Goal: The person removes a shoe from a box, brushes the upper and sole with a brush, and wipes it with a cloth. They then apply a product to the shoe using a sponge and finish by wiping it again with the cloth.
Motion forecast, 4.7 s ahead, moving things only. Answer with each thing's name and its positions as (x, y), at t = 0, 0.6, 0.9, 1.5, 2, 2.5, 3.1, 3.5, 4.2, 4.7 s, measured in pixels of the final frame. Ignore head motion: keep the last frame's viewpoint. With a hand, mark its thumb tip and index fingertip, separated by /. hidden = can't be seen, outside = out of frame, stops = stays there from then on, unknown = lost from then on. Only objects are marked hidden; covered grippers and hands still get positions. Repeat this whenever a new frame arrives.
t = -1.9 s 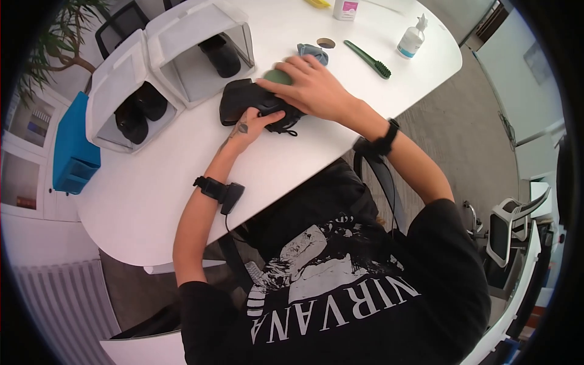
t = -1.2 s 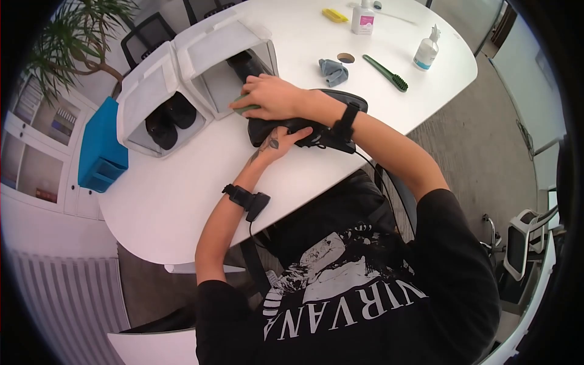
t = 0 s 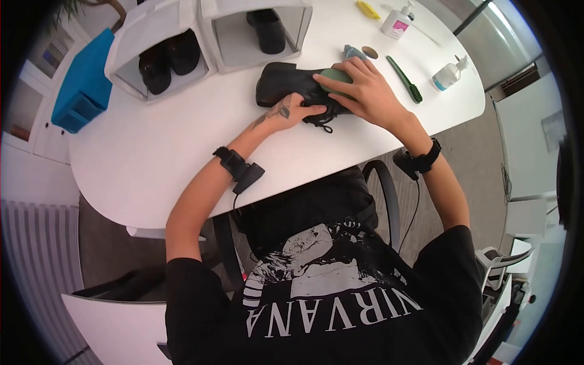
black leather lace-up shoe: (306, 89) (319, 117) (319, 89) (324, 83) stops
green oval shoe brush: (335, 79) (291, 70) (369, 95) (352, 74) (352, 69) (345, 59) (348, 73) (343, 57) (355, 75) (352, 63)
left hand: (330, 107)/(311, 113) (320, 109)/(313, 97) (333, 110)/(313, 121) (334, 97)/(307, 96) (319, 96)/(300, 90) (328, 99)/(307, 87) (327, 98)/(300, 88) (326, 102)/(304, 85) (333, 97)/(304, 95) (330, 96)/(302, 95)
right hand: (332, 93)/(314, 75) (294, 87)/(275, 70) (360, 107)/(352, 86) (351, 83)/(351, 64) (346, 82)/(340, 63) (341, 72)/(336, 57) (344, 74)/(340, 60) (341, 61)/(336, 49) (352, 76)/(348, 61) (349, 62)/(345, 50)

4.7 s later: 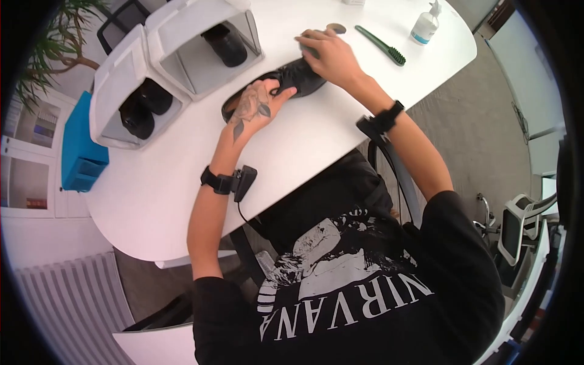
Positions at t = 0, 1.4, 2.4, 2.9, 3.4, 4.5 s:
black leather lace-up shoe: (284, 79) (287, 92) (266, 102) (294, 79) (264, 100) (282, 95)
green oval shoe brush: (310, 49) (331, 75) (265, 90) (213, 116) (277, 92) (314, 81)
left hand: (297, 92)/(271, 99) (326, 123)/(300, 129) (300, 113)/(296, 105) (294, 109)/(289, 94) (294, 112)/(294, 109) (268, 73)/(278, 75)
right hand: (306, 50)/(299, 39) (326, 73)/(310, 57) (267, 98)/(242, 92) (222, 122)/(203, 121) (281, 96)/(254, 90) (305, 82)/(295, 67)

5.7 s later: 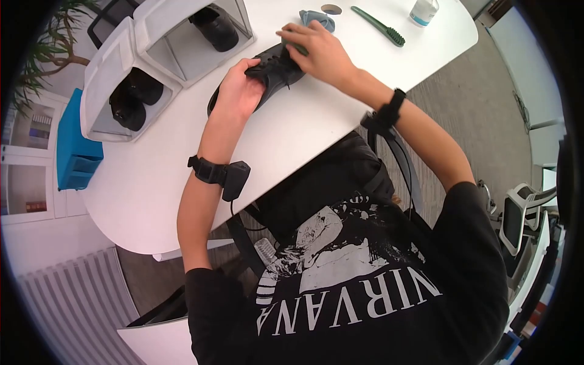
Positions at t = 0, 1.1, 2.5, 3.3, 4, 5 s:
green oval shoe brush: (295, 46) (296, 32) (290, 51) (270, 30) (291, 46) (302, 38)
right hand: (290, 49)/(281, 35) (292, 31)/(284, 19) (285, 53)/(273, 39) (267, 32)/(260, 20) (285, 47)/(275, 33) (297, 44)/(288, 28)

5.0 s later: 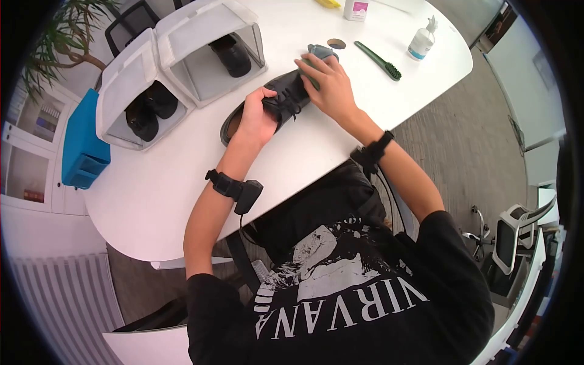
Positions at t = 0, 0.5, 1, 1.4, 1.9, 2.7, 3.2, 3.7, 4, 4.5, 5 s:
black leather lace-up shoe: (283, 96) (283, 96) (261, 115) (271, 112) (269, 111) (269, 108) (268, 107) (264, 105) (267, 107) (252, 114) (287, 112)
green oval shoe brush: (310, 73) (307, 65) (233, 110) (232, 136) (241, 124) (255, 126) (262, 116) (252, 98) (253, 126) (223, 130) (332, 82)
left hand: (273, 89)/(284, 85) (279, 96)/(289, 95) (286, 135)/(290, 129) (290, 138)/(287, 133) (289, 134)/(290, 131) (282, 133)/(288, 127) (280, 128)/(287, 120) (278, 123)/(285, 118) (282, 130)/(288, 121) (291, 138)/(295, 125) (288, 140)/(292, 128)
right hand: (305, 78)/(298, 63) (308, 70)/(301, 56) (255, 106)/(233, 101) (303, 113)/(281, 105) (303, 118)/(278, 110) (300, 125)/(275, 119) (306, 102)/(289, 89) (283, 90)/(268, 74) (300, 108)/(283, 94) (262, 119)/(238, 114) (337, 64)/(336, 70)

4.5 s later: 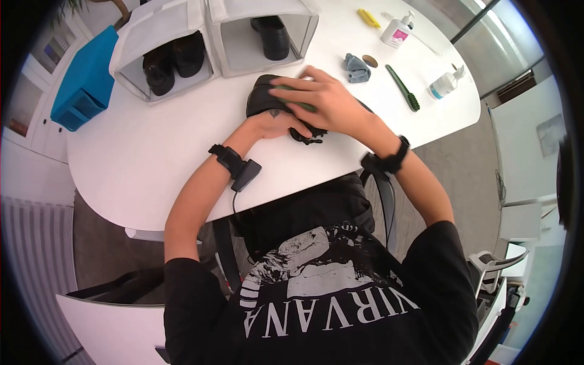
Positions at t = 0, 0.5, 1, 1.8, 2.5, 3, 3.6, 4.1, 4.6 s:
black leather lace-up shoe: (278, 99) (313, 107) (313, 108) (306, 104) (309, 104) (302, 115) (310, 125) (298, 113) (311, 105)
green oval shoe brush: (297, 99) (371, 95) (352, 93) stops
blue-grey cloth: (356, 68) (356, 68) (354, 67) (338, 100) (355, 107) (283, 90) (254, 108) (253, 85) (352, 103)
left hand: (311, 133)/(317, 122) (307, 134)/(312, 124) (307, 134)/(314, 125) (307, 134)/(315, 123) (306, 133)/(314, 125) (310, 135)/(313, 128) (310, 135)/(308, 127) (305, 134)/(309, 129) (314, 119)/(321, 116)
right hand: (296, 105)/(276, 93) (369, 79)/(364, 83) (362, 75)/(348, 67) (356, 116)/(334, 105) (369, 127)/(352, 112) (298, 95)/(277, 89) (263, 103)/(244, 104) (261, 78)/(246, 77) (361, 123)/(346, 109)

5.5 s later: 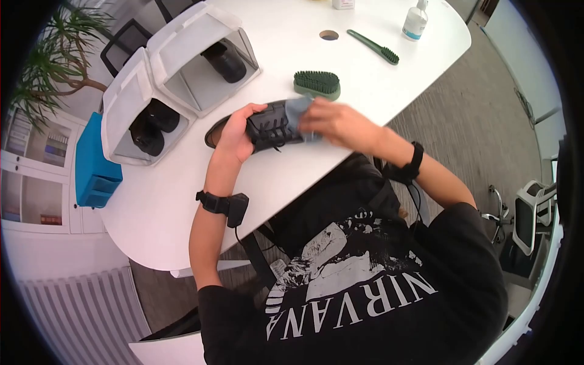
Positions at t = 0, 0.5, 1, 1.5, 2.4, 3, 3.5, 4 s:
blue-grey cloth: (300, 115) (319, 104) (296, 115) (281, 104) (293, 118) (292, 108) (309, 99) (317, 118)
left hand: (260, 106)/(273, 109) (261, 105)/(273, 109) (261, 104)/(275, 108) (253, 95)/(275, 102) (240, 90)/(276, 103) stops
right hand: (323, 130)/(303, 127) (338, 116)/(320, 108) (318, 129)/(301, 125) (295, 113)/(282, 102) (313, 133)/(293, 127) (311, 119)/(297, 112) (326, 111)/(314, 104) (335, 131)/(322, 124)

